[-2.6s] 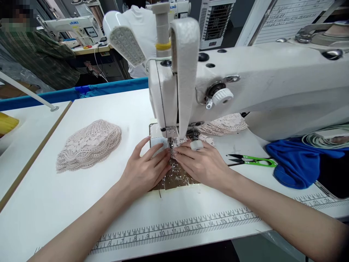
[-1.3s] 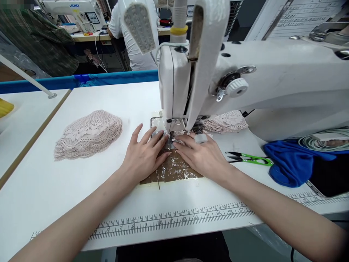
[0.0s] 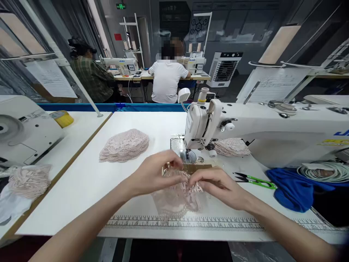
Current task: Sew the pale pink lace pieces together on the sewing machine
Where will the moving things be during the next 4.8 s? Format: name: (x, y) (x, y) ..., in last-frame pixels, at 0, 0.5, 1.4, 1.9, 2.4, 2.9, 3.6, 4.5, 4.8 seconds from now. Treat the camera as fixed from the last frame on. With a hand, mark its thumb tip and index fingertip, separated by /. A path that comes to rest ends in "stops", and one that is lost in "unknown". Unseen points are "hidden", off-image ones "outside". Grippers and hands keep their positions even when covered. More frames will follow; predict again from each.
pale pink lace piece: (177, 194) (140, 176) (123, 144) stops
pale pink lace piece: hidden hidden hidden (224, 144) (203, 176) (199, 200) (194, 191) stops
left hand: (189, 192)/(189, 179) (124, 155)/(127, 157) (113, 138)/(111, 133) unknown
right hand: (196, 183)/(187, 190) (152, 162)/(144, 159) (170, 161)/(160, 155) (233, 148)/(235, 151) (193, 196)/(197, 198) (195, 179)/(191, 168) (196, 172)/(193, 170) (198, 172)/(195, 173) (197, 175)/(192, 172)

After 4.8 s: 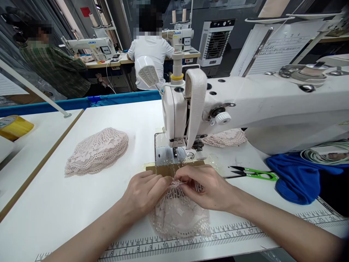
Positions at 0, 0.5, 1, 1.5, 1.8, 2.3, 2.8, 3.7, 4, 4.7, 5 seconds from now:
pale pink lace piece: (179, 209) (179, 210) (177, 220) (185, 206) (189, 202) (189, 193) (188, 188) (187, 185) (180, 177) (180, 165) (183, 163)
left hand: (166, 181)/(170, 183) (168, 185)/(175, 175) (176, 193)/(178, 200) (172, 177)/(171, 167) (175, 181)/(182, 174) (178, 179)/(182, 167) (179, 176)/(180, 163) (178, 174)/(180, 161) (177, 188)/(175, 177) (171, 174)/(175, 166) (169, 166)/(172, 172)
right hand: (183, 183)/(175, 181) (185, 193)/(182, 196) (186, 194)/(184, 197) (180, 167)/(176, 171) (184, 162)/(182, 164) (183, 166)/(182, 161) (186, 164)/(182, 159) (187, 162)/(181, 156) (186, 186)/(187, 180) (192, 166)/(183, 167) (194, 160)/(191, 163)

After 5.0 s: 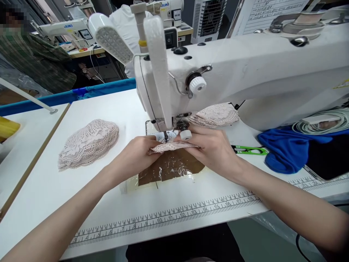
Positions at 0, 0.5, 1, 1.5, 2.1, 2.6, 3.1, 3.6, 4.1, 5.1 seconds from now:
pale pink lace piece: (172, 146) (173, 148) (170, 158) (170, 156) (170, 150) (168, 150) (167, 144) (167, 147) (167, 142) (165, 137)
left hand: (159, 151)/(163, 156) (165, 157)/(157, 170) (165, 165)/(172, 159) (163, 167)/(172, 159) (160, 157)/(172, 148) (159, 158)/(171, 145) (162, 149)/(169, 156) (165, 165)/(171, 158) (163, 157)/(171, 149) (164, 159)/(170, 149)
right hand: (182, 141)/(179, 145) (188, 141)/(184, 147) (183, 159)/(180, 165) (183, 158)/(180, 164) (183, 150)/(179, 154) (182, 150)/(174, 152) (176, 145)/(171, 147) (180, 154)/(174, 159) (177, 149)/(174, 152) (177, 147)/(173, 149)

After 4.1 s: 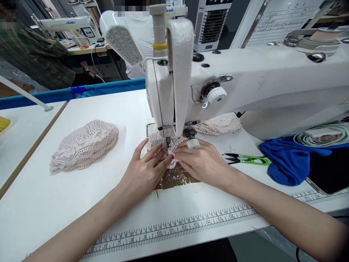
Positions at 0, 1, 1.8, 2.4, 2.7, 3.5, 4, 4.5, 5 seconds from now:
pale pink lace piece: (169, 148) (168, 143) (163, 137) (163, 136) (163, 134) (168, 173) (170, 173) (171, 171) (173, 165)
left hand: (165, 164)/(174, 155) (167, 166)/(173, 156) (164, 158)/(172, 149) (164, 158)/(171, 148) (164, 157)/(170, 147) (161, 160)/(168, 152) (166, 165)/(171, 153) (167, 165)/(172, 153) (165, 166)/(172, 157)
right hand: (180, 156)/(177, 159) (180, 154)/(175, 155) (180, 149)/(176, 149) (182, 148)/(177, 148) (182, 147)/(178, 150) (180, 156)/(172, 155) (176, 156)/(173, 148) (176, 154)/(173, 147) (180, 153)/(174, 150)

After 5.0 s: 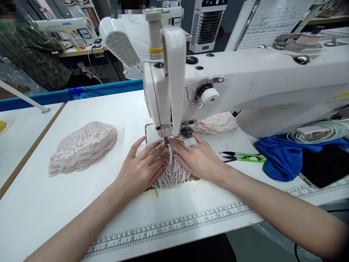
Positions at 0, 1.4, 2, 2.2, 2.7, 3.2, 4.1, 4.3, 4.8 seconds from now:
pale pink lace piece: (171, 164) (168, 148) (170, 164) (170, 164) (169, 158) (168, 156) (166, 148) (164, 145) (165, 143)
left hand: (164, 165)/(170, 156) (156, 145)/(165, 144) (159, 169)/(172, 158) (160, 169)/(172, 158) (160, 164)/(171, 153) (158, 164)/(170, 156) (158, 160)/(168, 153) (167, 174)/(172, 162) (166, 172)/(170, 162)
right hand: (178, 152)/(172, 149) (187, 148)/(176, 147) (187, 162)/(175, 165) (186, 162)/(174, 165) (188, 159)/(174, 161) (183, 156)/(171, 159) (180, 154)/(170, 154) (179, 158)/(172, 159) (177, 159)/(172, 158)

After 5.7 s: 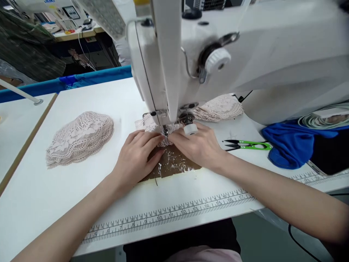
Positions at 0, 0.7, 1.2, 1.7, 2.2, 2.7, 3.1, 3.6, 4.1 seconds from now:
left hand: (160, 149)/(164, 139) (159, 142)/(163, 138) (166, 136)/(166, 135) (166, 137)/(166, 137) (170, 140)/(168, 137) (166, 147)/(170, 148) (165, 156)/(171, 147) (165, 155)/(169, 146) (165, 155)/(168, 146)
right hand: (179, 134)/(174, 140) (177, 134)/(172, 138) (175, 131)/(175, 133) (175, 131)/(175, 132) (174, 131)/(174, 132) (178, 141)/(175, 146) (179, 142)/(175, 146) (181, 144)/(172, 146) (180, 143)/(172, 145)

